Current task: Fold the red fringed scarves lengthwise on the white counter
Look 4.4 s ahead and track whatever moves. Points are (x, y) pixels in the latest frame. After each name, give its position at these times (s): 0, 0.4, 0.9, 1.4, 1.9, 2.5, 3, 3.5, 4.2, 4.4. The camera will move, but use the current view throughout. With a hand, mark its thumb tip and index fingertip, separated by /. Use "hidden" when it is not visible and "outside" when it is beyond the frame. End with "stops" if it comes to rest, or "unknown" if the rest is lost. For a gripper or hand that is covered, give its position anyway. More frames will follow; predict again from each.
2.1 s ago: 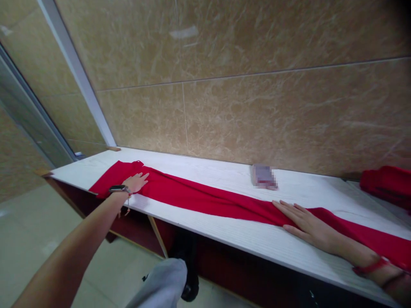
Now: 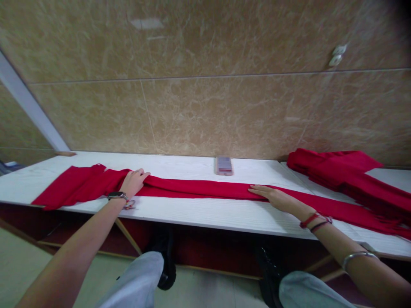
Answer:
left hand: (141, 179)/(150, 174) (132, 184)/(146, 180) (138, 189)/(155, 185) (165, 198)/(175, 189) (154, 189)/(165, 187) (151, 195)/(160, 193) (166, 194)/(172, 188) (166, 190)/(171, 184) (204, 192)/(207, 185) (222, 194)/(226, 185)
right hand: (268, 196)/(248, 189) (269, 192)/(250, 187) (257, 197)/(239, 186) (235, 197)/(219, 193) (237, 197)/(218, 193) (240, 196)/(222, 192) (236, 197)/(221, 194) (252, 204)/(244, 190) (266, 192)/(259, 183) (254, 195)/(247, 185)

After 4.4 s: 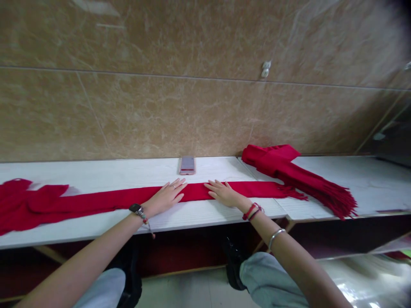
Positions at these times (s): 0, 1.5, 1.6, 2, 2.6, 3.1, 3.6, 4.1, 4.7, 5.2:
left hand: (180, 196)/(185, 187) (160, 201)/(166, 193) unknown
right hand: (211, 192)/(205, 184) (263, 188)/(257, 183) (262, 187)/(254, 184) (277, 195)/(273, 198) (273, 188)/(270, 191) (274, 193)/(269, 196) (273, 198)/(270, 202) (273, 197)/(268, 200) (276, 199)/(270, 201) (218, 194)/(214, 184)

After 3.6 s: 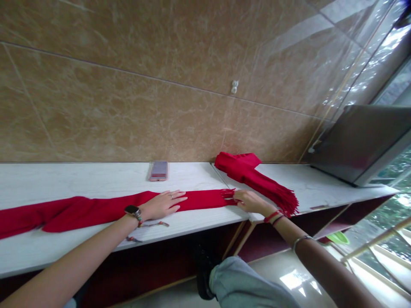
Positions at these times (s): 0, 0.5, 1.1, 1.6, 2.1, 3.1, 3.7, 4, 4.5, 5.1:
long red fringed scarf: (93, 211) (94, 212) (92, 212) (95, 213) (103, 208) (94, 212) (87, 216) (81, 217) (78, 221) (83, 221)
left hand: (179, 207)/(187, 199) (180, 207)/(187, 199) (180, 207)/(187, 199) (172, 200)/(175, 195) (122, 210)/(126, 194) (105, 220)/(113, 203) (17, 240)/(33, 217) outside/(30, 225) outside/(15, 231) outside
right hand: (239, 202)/(236, 206) (239, 201)/(235, 205) (241, 203)/(237, 205) (189, 201)/(186, 191) (208, 197)/(203, 189) (132, 213)/(130, 199) (121, 218)/(119, 205) (100, 221)/(88, 221) (114, 218)/(87, 222) (124, 219)/(96, 224)

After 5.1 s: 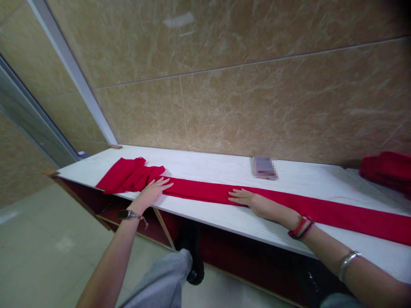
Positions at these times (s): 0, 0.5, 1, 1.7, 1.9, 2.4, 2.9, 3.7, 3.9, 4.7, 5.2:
long red fringed scarf: (215, 193) (214, 193) (212, 193) (229, 192) (228, 192) (232, 190) (227, 190) (240, 190) (239, 189) (258, 198) (253, 191)
left hand: (160, 190)/(172, 185) (163, 191)/(177, 187) (180, 189)/(184, 187) (208, 195)/(210, 185) (205, 194)/(205, 183) (249, 191)/(248, 178) (259, 200)/(259, 190) (334, 195)/(320, 195) (334, 194)/(326, 192) unknown
right hand: (248, 205)/(227, 200) (249, 203)/(229, 200) (248, 210)/(234, 200) (311, 216)/(295, 201) (366, 222)/(345, 209) (314, 206)/(301, 191) (365, 214)/(351, 199) (383, 216)/(363, 209) (384, 212)/(368, 206) (397, 167)/(379, 147) outside/(397, 206)

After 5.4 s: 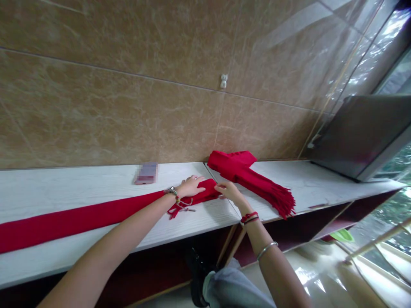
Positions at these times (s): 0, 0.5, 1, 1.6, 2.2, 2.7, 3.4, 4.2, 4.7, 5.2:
long red fringed scarf: (119, 210) (104, 215) (102, 217) (116, 222) (115, 218) (111, 211) (99, 215) (79, 223) (91, 220) (93, 215)
left hand: (205, 191)/(205, 181) (194, 185)/(197, 180) (195, 185)/(198, 182) (180, 179)/(184, 179) (202, 208)/(201, 193) (164, 205)/(181, 195) (145, 206)/(151, 193) (77, 228)/(90, 212) (83, 232)/(95, 218) (123, 199)/(119, 201)
right hand: (215, 189)/(214, 189) (212, 177)/(215, 167) (212, 177)/(210, 167) (214, 171)/(218, 173) (206, 189)/(203, 182) (205, 196)/(201, 189) (187, 197)/(183, 187) (131, 218)/(123, 214) (130, 214)/(131, 215) (138, 207)/(134, 205)

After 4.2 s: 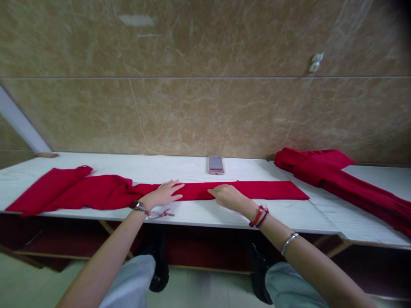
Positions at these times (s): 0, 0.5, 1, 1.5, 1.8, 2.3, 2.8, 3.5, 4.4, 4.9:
long red fringed scarf: (183, 192) (190, 192) (191, 189) (212, 175) (208, 183) (217, 183) (211, 183) (209, 189) stops
left hand: (182, 195)/(184, 186) (188, 199)/(190, 191) (210, 181)/(205, 182) (253, 152)/(253, 150) (282, 160)/(286, 160) (288, 181)/(283, 171) (241, 181)/(253, 177) (256, 192)/(266, 184) (261, 188)/(274, 185) (256, 194)/(279, 194)
right hand: (217, 197)/(210, 192) (215, 194)/(214, 195) (222, 189)/(216, 187) (269, 164)/(256, 156) (302, 176)/(286, 167) (304, 188)/(291, 181) (308, 182)/(297, 177) (309, 194)/(292, 185) (313, 194)/(295, 182) (326, 201)/(303, 187)

